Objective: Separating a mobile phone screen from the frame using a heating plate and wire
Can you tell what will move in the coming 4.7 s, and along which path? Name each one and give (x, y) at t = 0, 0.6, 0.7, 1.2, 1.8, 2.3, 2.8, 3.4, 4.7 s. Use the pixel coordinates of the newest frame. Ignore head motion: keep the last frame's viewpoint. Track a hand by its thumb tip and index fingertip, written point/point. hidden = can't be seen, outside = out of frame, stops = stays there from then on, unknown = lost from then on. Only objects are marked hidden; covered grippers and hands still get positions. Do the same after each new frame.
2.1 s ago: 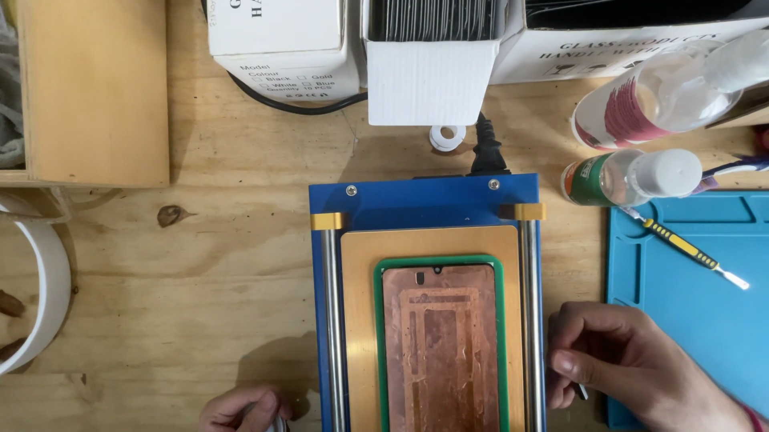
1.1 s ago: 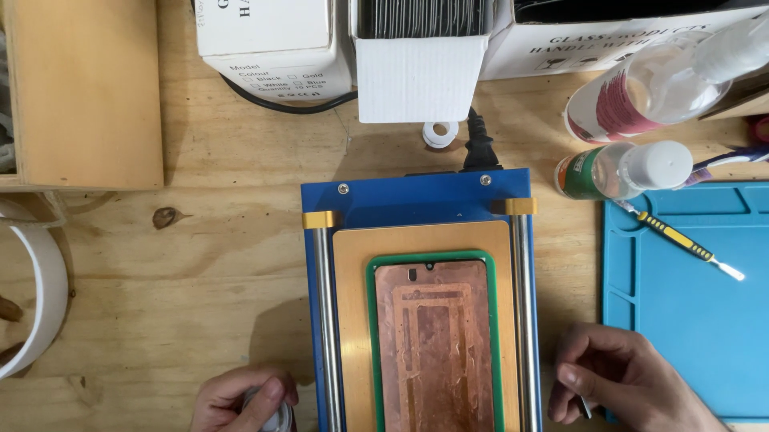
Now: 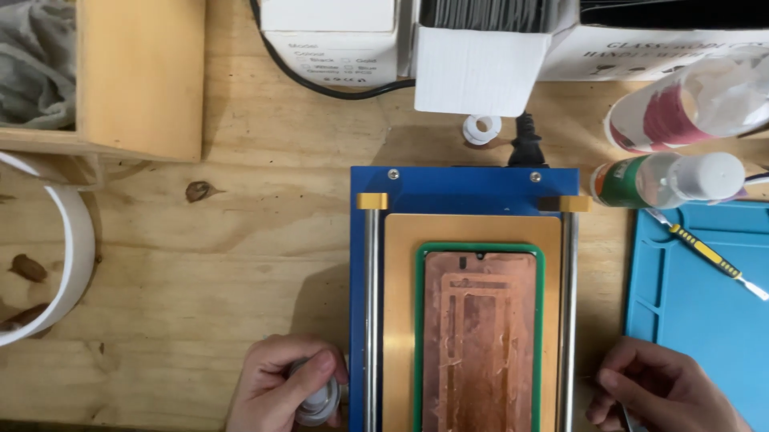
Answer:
white plastic wire spool: (315, 395) (316, 405) (313, 406) (302, 413) (286, 421) (278, 422) (282, 413) (286, 405) (314, 402)
small thin metal tool: (626, 418) (627, 393) (623, 389) (621, 378) (619, 374) (610, 387) (602, 394) (600, 396) hidden
left hand: (334, 352)/(343, 383) (331, 361)/(341, 391) (329, 363)/(340, 392) (314, 376)/(327, 398) (296, 386)/(310, 407) (284, 387)/(298, 404) (289, 379)/(303, 396) (297, 369)/(309, 390) (335, 364)/(342, 390)
right hand: (603, 375)/(606, 387) (602, 352)/(606, 366) (598, 347)/(598, 361) (590, 334)/(593, 352) (587, 334)/(592, 348) (582, 352)/(592, 365) (577, 363)/(588, 373) (585, 367)/(591, 373) (599, 374)/(608, 379)

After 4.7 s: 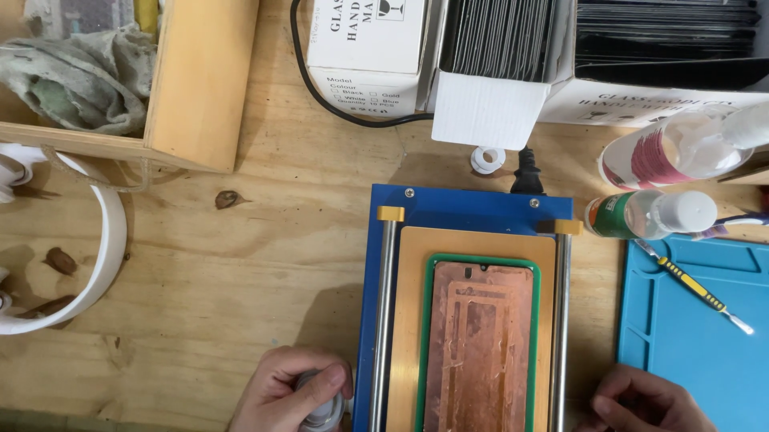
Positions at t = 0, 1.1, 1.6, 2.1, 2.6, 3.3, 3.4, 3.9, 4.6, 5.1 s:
white plastic wire spool: (321, 404) (312, 423) outside outside outside outside outside outside (287, 428) (302, 420)
small thin metal tool: hidden (626, 414) (613, 401) (610, 400) (611, 402) (593, 421) (590, 426) outside outside outside
left hand: (343, 368)/(348, 396) (333, 384)/(338, 410) (321, 394)/(326, 423) (306, 408)/outside (295, 421)/outside (282, 418)/outside (276, 412)/outside (280, 401)/(290, 421) (300, 397)/(306, 424) (320, 390)/(324, 418)
right hand: (596, 404)/(605, 409) (605, 369)/(609, 384) (591, 365)/(594, 376) (588, 364)/(592, 375) (587, 369)/(591, 382) (570, 389)/(576, 407) (567, 393)/(574, 412) (568, 408)/(576, 426) (575, 431)/outside outside

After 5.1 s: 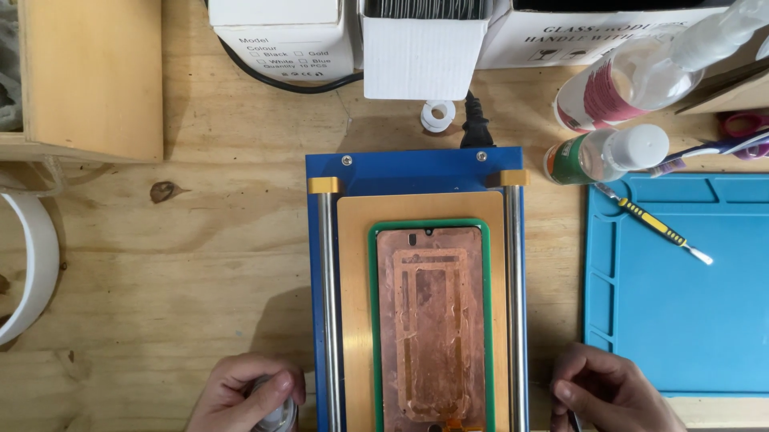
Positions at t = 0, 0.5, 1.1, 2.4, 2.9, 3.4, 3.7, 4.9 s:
white plastic wire spool: (275, 407) (281, 409) (287, 423) outside outside outside (211, 431) (249, 419)
small thin metal tool: (574, 421) (586, 421) (605, 384) (574, 359) (570, 372) (553, 387) (551, 393) (559, 409)
left hand: (291, 376)/(299, 402) (301, 376)/(309, 402) (305, 387)/(315, 411) (271, 427)/outside (256, 429)/outside outside/(235, 414) (207, 427)/(209, 409) (262, 404)/(274, 402)
right hand: (557, 388)/(564, 394) (565, 387)/(573, 395) (581, 351)/(584, 361) (553, 332)/(561, 339) (549, 348)/(550, 357) (533, 359)/(542, 375) (531, 365)/(540, 383) (545, 380)/(550, 393)

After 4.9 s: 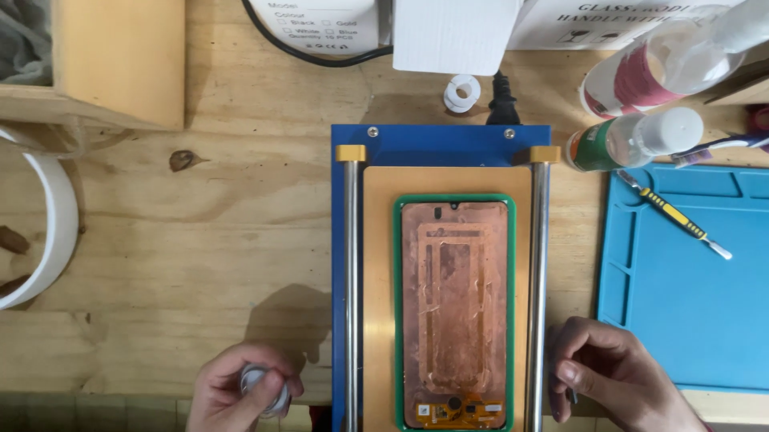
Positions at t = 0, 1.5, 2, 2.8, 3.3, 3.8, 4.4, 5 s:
white plastic wire spool: (264, 390) (254, 378) (258, 372) (263, 381) (267, 385) (275, 381) (277, 388) (270, 384)
small thin metal tool: (572, 395) (558, 420) (560, 410) (569, 374) (558, 384) (559, 386) (567, 372) (552, 387)
left hand: (278, 376)/(288, 376) (269, 364)/(278, 370) (276, 358)/(284, 363) (285, 365)/(290, 373) (288, 369)/(293, 375) (295, 364)/(300, 372) (299, 368)/(303, 377) (289, 361)/(293, 374)
right hand: (560, 366)/(562, 379) (546, 387)/(545, 398) (554, 382)/(552, 390) (559, 352)/(563, 366) (552, 358)/(551, 369) (554, 358)/(556, 369) (559, 344)/(561, 356) (546, 360)/(544, 366)

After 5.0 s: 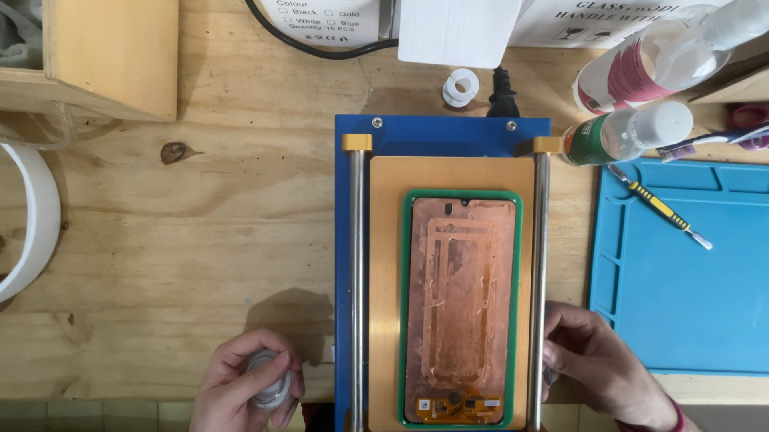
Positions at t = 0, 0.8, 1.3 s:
white plastic wire spool: (268, 378) (294, 381) (291, 385)
left hand: (288, 354)/(291, 368) (317, 358)/(317, 366) (315, 362)/(316, 368)

